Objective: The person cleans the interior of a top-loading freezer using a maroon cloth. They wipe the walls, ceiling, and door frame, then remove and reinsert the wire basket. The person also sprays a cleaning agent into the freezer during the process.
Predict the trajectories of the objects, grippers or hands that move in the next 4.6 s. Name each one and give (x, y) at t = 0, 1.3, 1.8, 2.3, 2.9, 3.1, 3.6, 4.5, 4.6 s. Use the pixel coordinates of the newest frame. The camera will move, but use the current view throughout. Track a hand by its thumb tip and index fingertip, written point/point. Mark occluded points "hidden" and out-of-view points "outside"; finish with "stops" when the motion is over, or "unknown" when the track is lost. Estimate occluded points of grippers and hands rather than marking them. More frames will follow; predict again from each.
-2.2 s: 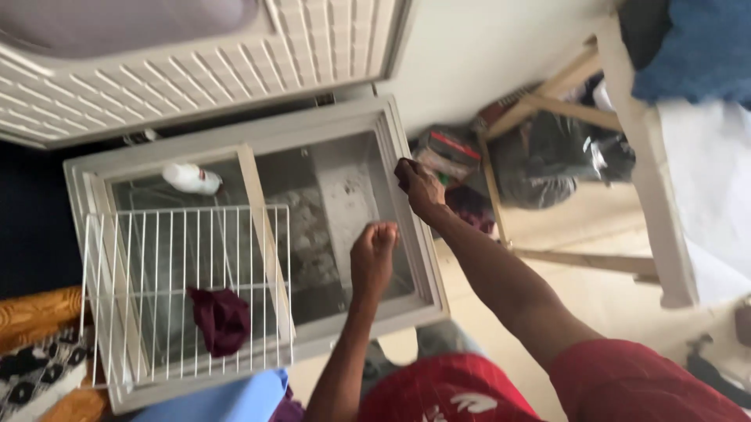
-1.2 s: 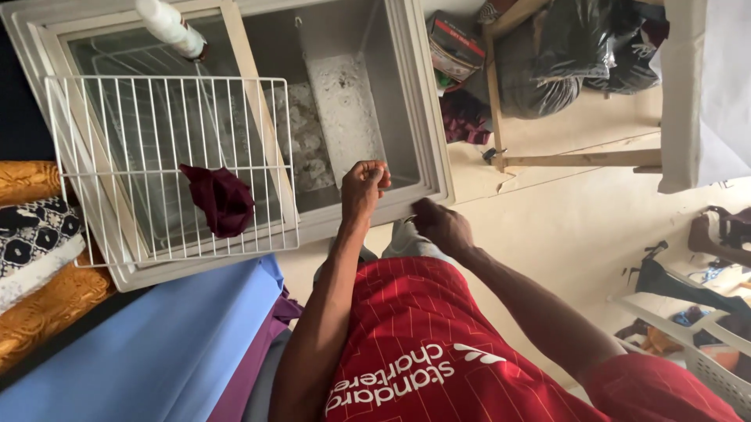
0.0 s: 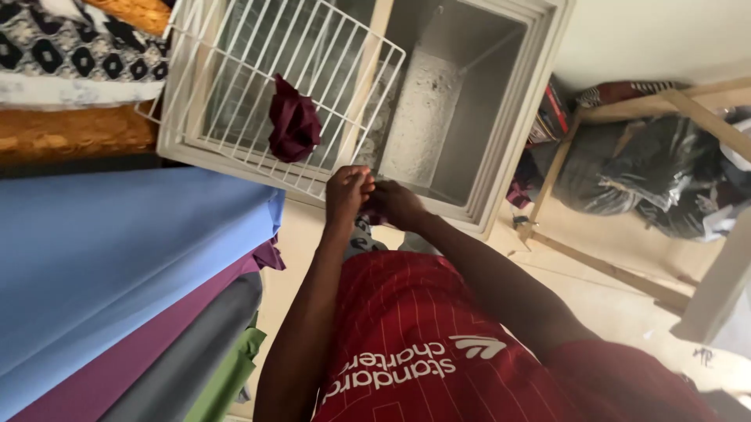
maroon cloth: (374, 210) (374, 209) (393, 207) (383, 210) (387, 216) (388, 214) (467, 222) (516, 212) (498, 225)
left hand: (363, 172)/(368, 171) (349, 156)/(355, 156) (352, 163)/(356, 162) (343, 168)/(348, 167) (345, 164)/(349, 162) (353, 167)/(358, 165) (400, 145)/(404, 146) (446, 161)/(447, 163) (448, 163)/(449, 167)
right hand: (370, 214)/(366, 207) (372, 218)/(367, 205) (396, 217)/(395, 201) (358, 190)/(366, 183) (370, 204)/(373, 197) (373, 200)/(378, 194) (456, 234)/(459, 215) (516, 195)/(526, 180) (494, 227)/(490, 218)

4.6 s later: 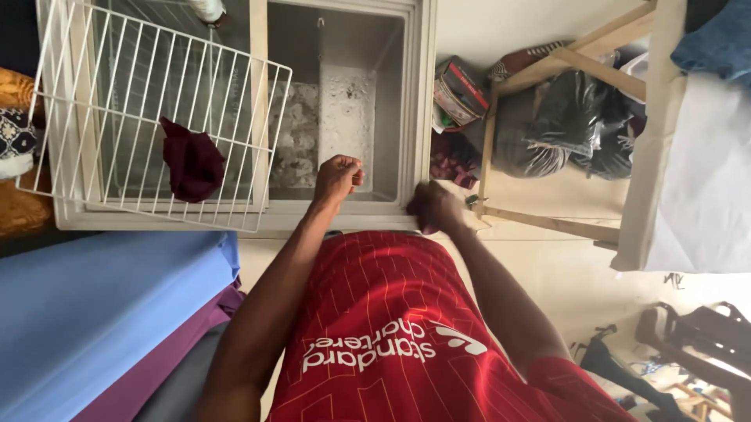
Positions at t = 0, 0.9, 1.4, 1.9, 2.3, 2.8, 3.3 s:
maroon cloth: (424, 209) (347, 203) (347, 141) (383, 126) (382, 82) (382, 130) (373, 72)
left hand: (356, 163)/(360, 166) (323, 167)/(327, 168) (311, 118)/(342, 115) (371, 112)/(379, 115) (383, 78)/(372, 72) (375, 117)/(380, 129) (359, 51)/(369, 49)
right hand: (421, 212)/(415, 205) (362, 206)/(340, 193) (382, 140)/(380, 124) (380, 9)/(381, 3) outside outside outside

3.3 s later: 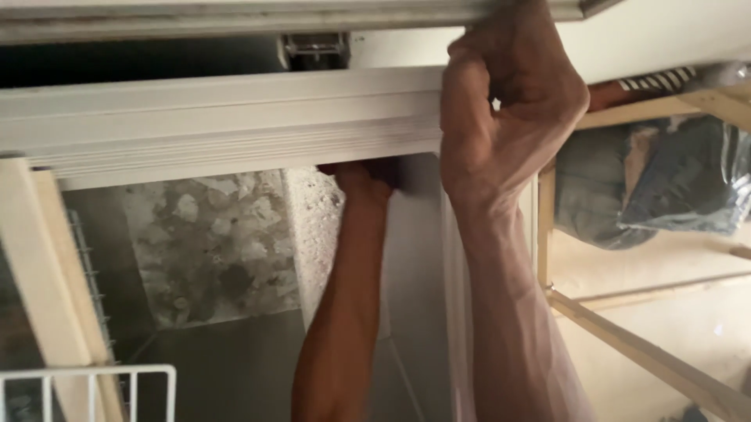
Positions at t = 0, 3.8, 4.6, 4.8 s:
maroon cloth: (378, 172) outside outside (292, 405)
left hand: (345, 136)/(366, 124) outside outside outside

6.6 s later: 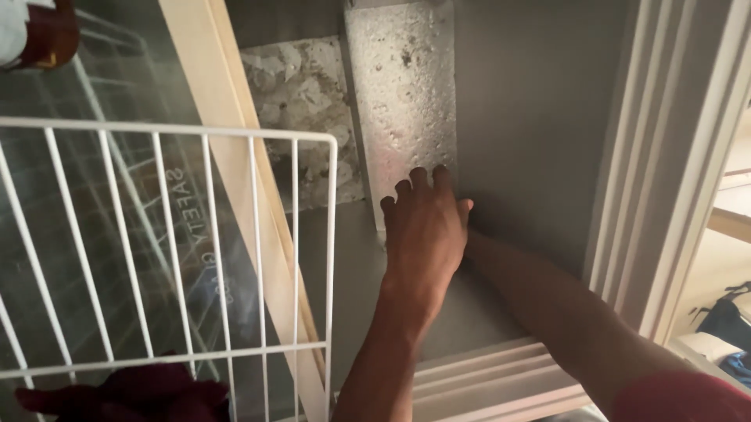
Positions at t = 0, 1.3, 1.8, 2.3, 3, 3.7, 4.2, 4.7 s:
maroon cloth: hidden (419, 68) (411, 130) (421, 73) (416, 82) (423, 91) (445, 176) (444, 242)
left hand: (468, 202)/(439, 179) (463, 202)/(433, 178) (468, 205)/(438, 174) (463, 204)/(434, 178) (463, 206)/(430, 182) (464, 194)/(430, 170) (471, 190)/(440, 170) (497, 207)/(467, 178)
right hand: (407, 214)/(411, 198) (388, 95)/(404, 61) (391, 161)/(389, 127) (406, 88)/(423, 56) (394, 106)/(413, 70) (385, 112)/(410, 81) (419, 191)/(441, 168) (390, 218)/(410, 201)

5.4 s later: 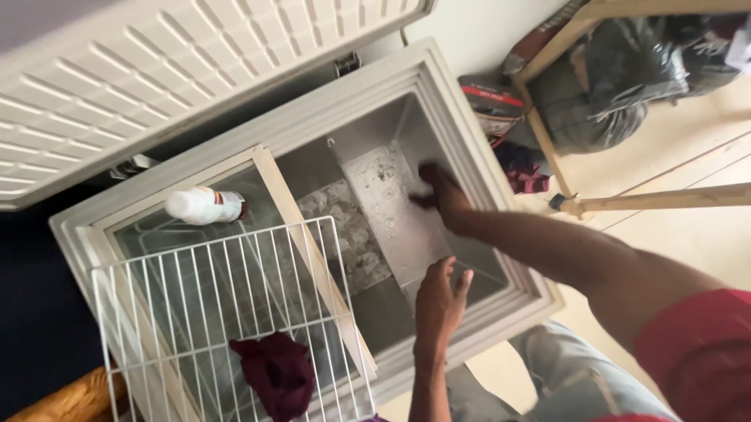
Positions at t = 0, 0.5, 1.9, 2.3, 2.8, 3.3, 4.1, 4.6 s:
maroon cloth: (429, 188) (463, 249) (324, 340) (331, 376) outside (283, 383) (252, 357) (252, 357)
maroon cloth: (278, 373) (278, 373) (300, 338) (313, 371) outside (270, 399) (244, 390) (244, 390)
white wire rack: (229, 334) (229, 334) (282, 294) (290, 284) (293, 313) (372, 285) (456, 201) (430, 205)
left hand: (467, 273)/(449, 258) (449, 320)/(428, 300) (322, 393)/(294, 395) outside outside outside (458, 345)/(454, 345) (462, 326)/(464, 329)
right hand: (429, 204)/(438, 186) (489, 268)/(475, 254) (347, 304)/(352, 297) (339, 283)/(336, 292) outside unknown

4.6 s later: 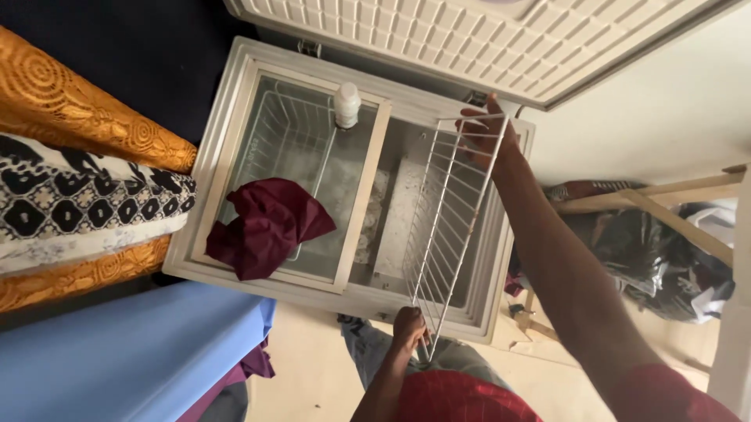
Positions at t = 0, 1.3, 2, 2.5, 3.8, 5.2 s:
white wire rack: (452, 229) (464, 222) (444, 212) (430, 209) (428, 199) (406, 170)
left hand: (423, 307)/(423, 310) (429, 319)/(436, 329) (415, 301)/(425, 309) (413, 296)/(419, 305) (405, 291)/(410, 298) (409, 272)/(403, 235)
right hand: (497, 95)/(465, 111) (514, 112)/(518, 83) (497, 101)/(493, 85) (458, 96)/(462, 78) (468, 84)/(457, 72) (442, 88)/(446, 68)

